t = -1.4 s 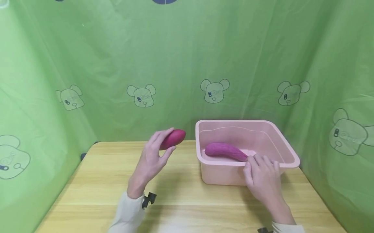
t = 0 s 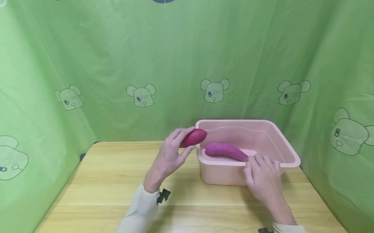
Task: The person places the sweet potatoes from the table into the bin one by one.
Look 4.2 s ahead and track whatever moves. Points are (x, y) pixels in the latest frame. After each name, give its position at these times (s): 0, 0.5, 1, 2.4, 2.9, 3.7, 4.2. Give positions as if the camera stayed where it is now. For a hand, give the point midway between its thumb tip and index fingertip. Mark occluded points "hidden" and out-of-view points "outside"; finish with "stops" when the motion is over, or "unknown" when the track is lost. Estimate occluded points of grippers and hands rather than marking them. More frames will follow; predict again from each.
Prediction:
magenta sweet potato: (192, 138) (200, 137) (208, 139) (223, 140) (225, 143) (226, 143) (226, 146)
left hand: (204, 137) (211, 136) (218, 138) (235, 139) (236, 141) (237, 142) (237, 145)

